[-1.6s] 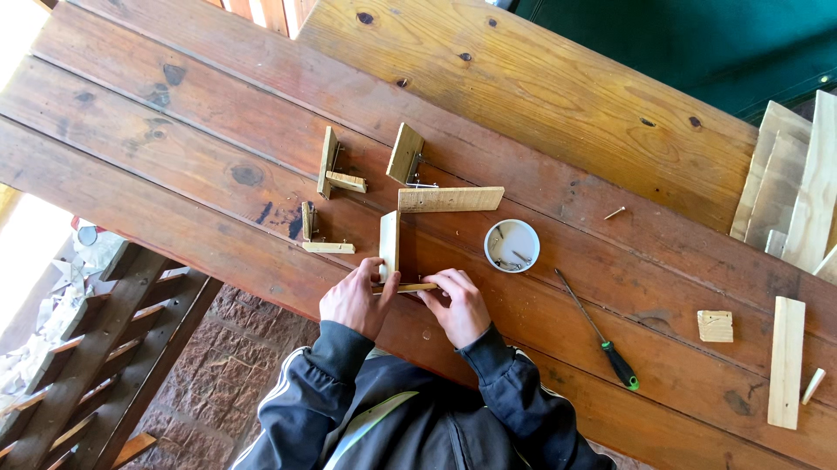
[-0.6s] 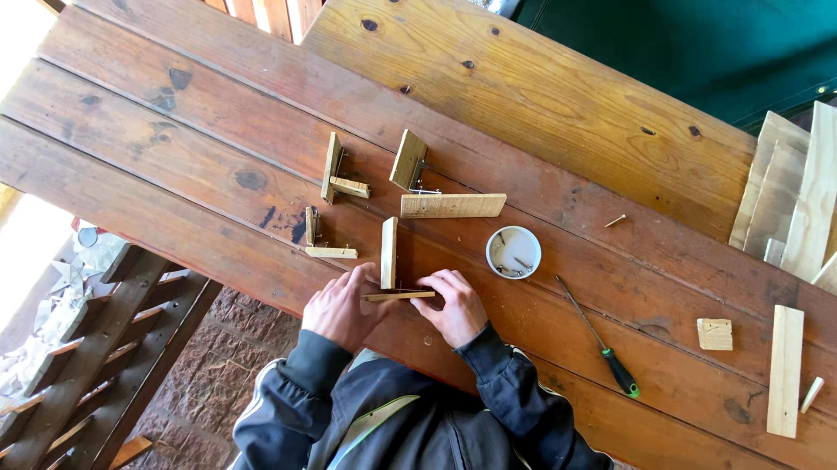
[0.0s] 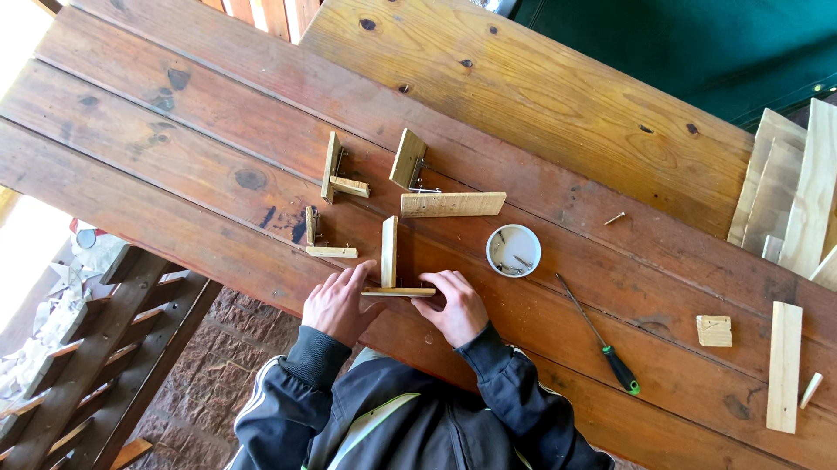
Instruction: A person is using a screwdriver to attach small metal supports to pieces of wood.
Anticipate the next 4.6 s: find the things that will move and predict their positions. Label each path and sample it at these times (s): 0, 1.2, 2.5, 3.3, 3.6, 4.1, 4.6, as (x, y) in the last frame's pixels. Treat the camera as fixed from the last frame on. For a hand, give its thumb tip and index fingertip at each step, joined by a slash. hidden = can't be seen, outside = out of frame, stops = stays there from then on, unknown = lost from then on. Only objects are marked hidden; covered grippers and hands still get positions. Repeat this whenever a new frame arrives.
long wooden plank with drilled holes: (452, 204) (452, 204) (449, 205) (499, 209) (582, 281) (553, 342) (547, 338)
short wooden piece with metal bracket: (408, 158) (408, 158) (407, 165) (468, 144) (531, 250) (511, 327) (507, 318)
left hand: (380, 308)/(371, 263) (495, 357)/(493, 353) (417, 146)/(392, 131) (467, 156)/(463, 134) (536, 263)/(543, 223) (512, 343)/(520, 316) (500, 344)/(506, 323)
right hand: (413, 299)/(419, 277) (540, 380)/(545, 361) (426, 212)/(423, 189) (465, 214)/(469, 202) (522, 277)/(527, 274) (514, 335)/(511, 342) (499, 340)/(510, 338)

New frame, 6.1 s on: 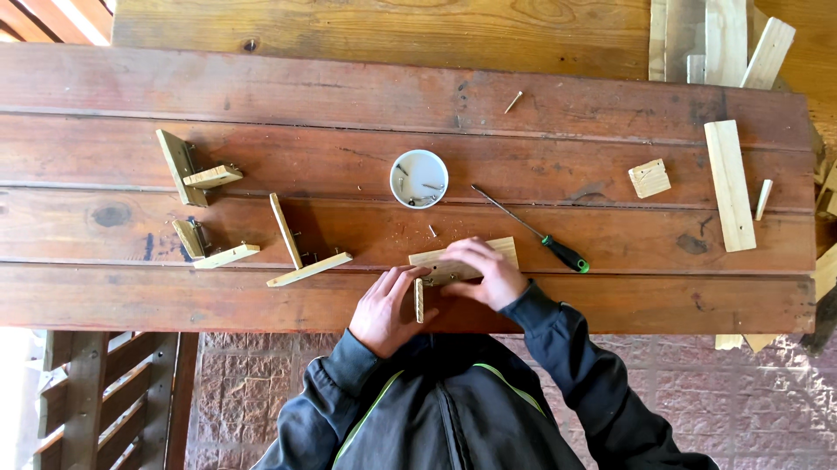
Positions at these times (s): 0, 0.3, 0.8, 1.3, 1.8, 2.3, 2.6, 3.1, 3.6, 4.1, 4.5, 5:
small metal screw: (432, 231) (431, 230) (447, 244) (463, 260) (462, 267) hidden hidden hidden hidden hidden hidden hidden
right hand: (441, 289)/(441, 261) (431, 241)/(435, 227) (450, 244)/(453, 245) (461, 261)/(463, 260) (459, 270)/(460, 269) (441, 288)/(431, 278) (436, 296)/(426, 272) (431, 296)/(431, 275) (434, 292)/(438, 287) (423, 197)/(421, 183) (468, 211)/(470, 200) (568, 263)/(580, 245)

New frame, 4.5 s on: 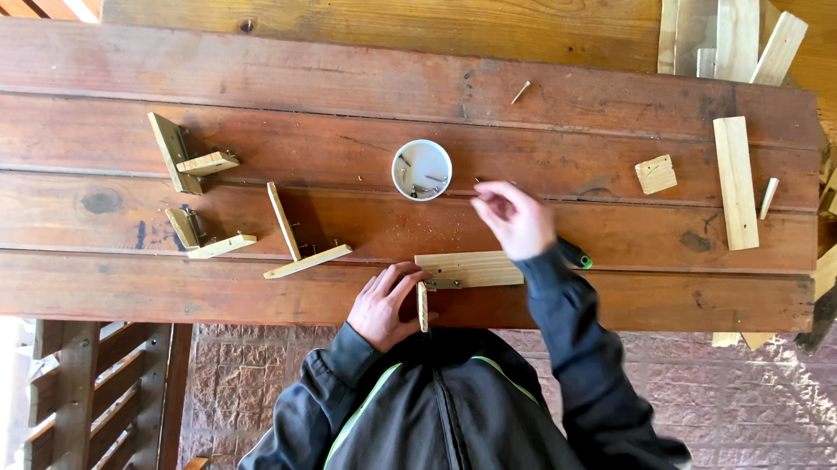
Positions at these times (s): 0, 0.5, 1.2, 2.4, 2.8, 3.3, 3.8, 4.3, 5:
green and black screwdriver: (558, 243) (555, 235) (528, 302) (509, 331) (490, 335) (480, 325) (489, 323) (499, 315) (511, 316)
right hand: (473, 205)/(475, 193) (572, 259)/(585, 241) (553, 307)/(560, 287) (516, 333)/(510, 320) (475, 351)/(481, 311) (501, 344)/(499, 308) (513, 340)/(528, 307) (529, 329)/(541, 295) (526, 326)/(550, 302)

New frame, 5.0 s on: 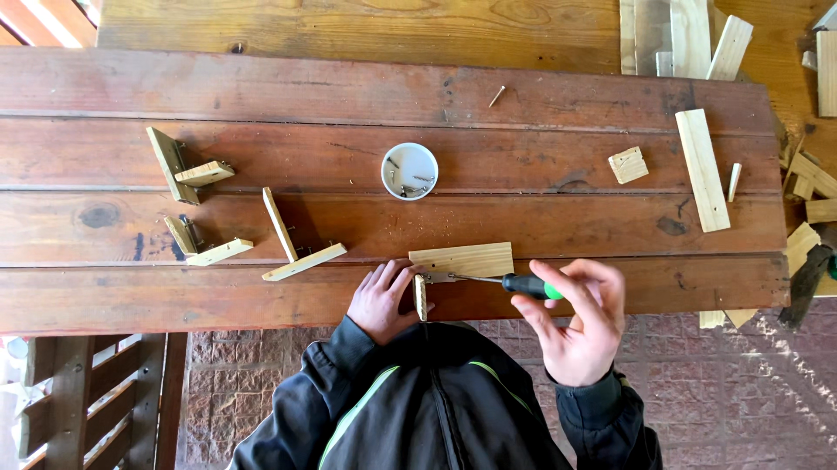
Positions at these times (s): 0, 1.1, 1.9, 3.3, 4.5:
long wooden plank with drilled holes: (460, 262) (460, 262) (460, 262) (460, 262) (598, 185)
short wooden piece with metal bracket: (420, 298) (420, 296) (419, 295) (418, 296) (396, 273)
green and black screwdriver: (505, 281) (517, 269) (576, 239) (568, 231) (568, 231)
right hand: (520, 296)/(540, 269) (528, 279)/(536, 232) (581, 247)/(608, 255) (406, 181)/(409, 171) (581, 209)/(613, 178)

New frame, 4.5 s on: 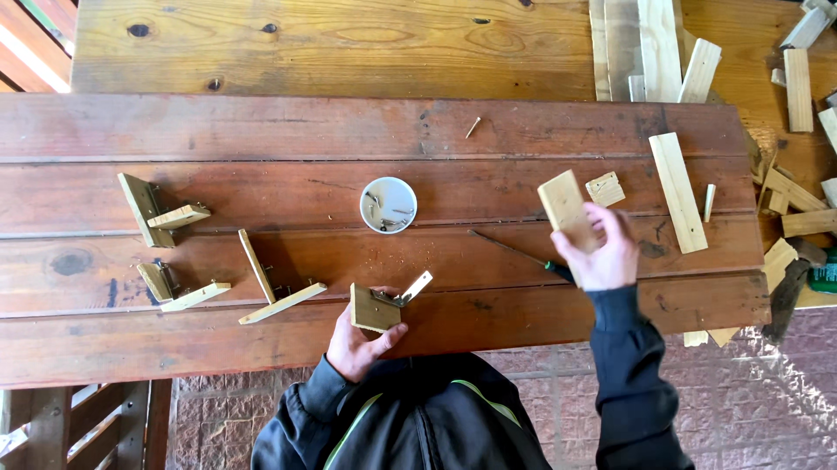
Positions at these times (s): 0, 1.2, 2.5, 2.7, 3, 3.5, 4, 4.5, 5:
short wooden piece with metal bracket: (374, 309) (379, 294) (431, 283) (424, 288) (422, 290) (419, 291) (419, 282) stops
green and black screwdriver: (540, 262) (522, 261) (505, 281) (505, 281) (505, 281) (498, 274) (521, 275) (520, 278) (501, 280)
left hand: (407, 330)/(392, 294) (409, 313)/(402, 288) (405, 311)/(394, 263) (417, 339)/(394, 263) (417, 315)/(413, 277) (414, 313)/(413, 279) (414, 304)/(411, 269) stops
right hand: (556, 237)/(586, 207) (523, 276)/(525, 264) (444, 294)/(443, 287) (436, 301)/(438, 290) (429, 304)/(443, 283) (486, 288)/(500, 271) (526, 285)/(538, 270) (549, 275)/(571, 261) (516, 282)/(536, 270)

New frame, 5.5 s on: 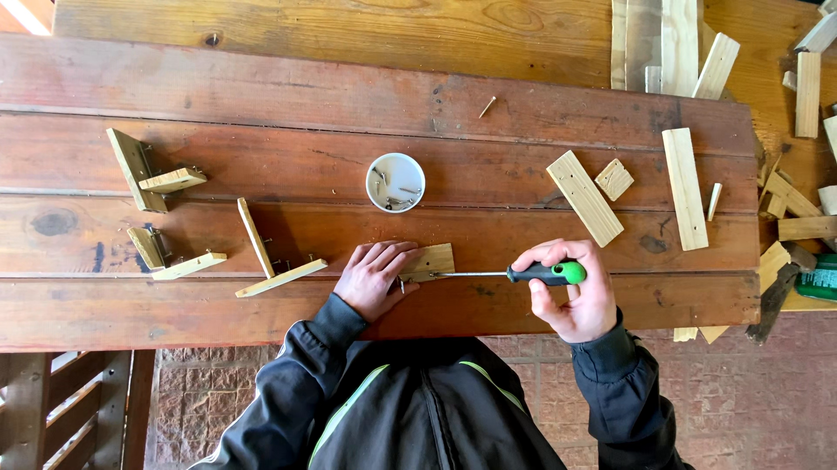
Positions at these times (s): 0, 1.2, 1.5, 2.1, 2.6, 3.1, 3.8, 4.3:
green and black screwdriver: (509, 274) (483, 273) (490, 260) (483, 260) (480, 270) (477, 274) (473, 276) (543, 234)
right hand: (527, 282)/(545, 272) (507, 283)/(501, 256) (506, 255)/(512, 216) (506, 261)/(519, 220) (498, 272)/(521, 235) (502, 284)/(506, 254) (499, 282)/(498, 269) (589, 255)/(598, 244)

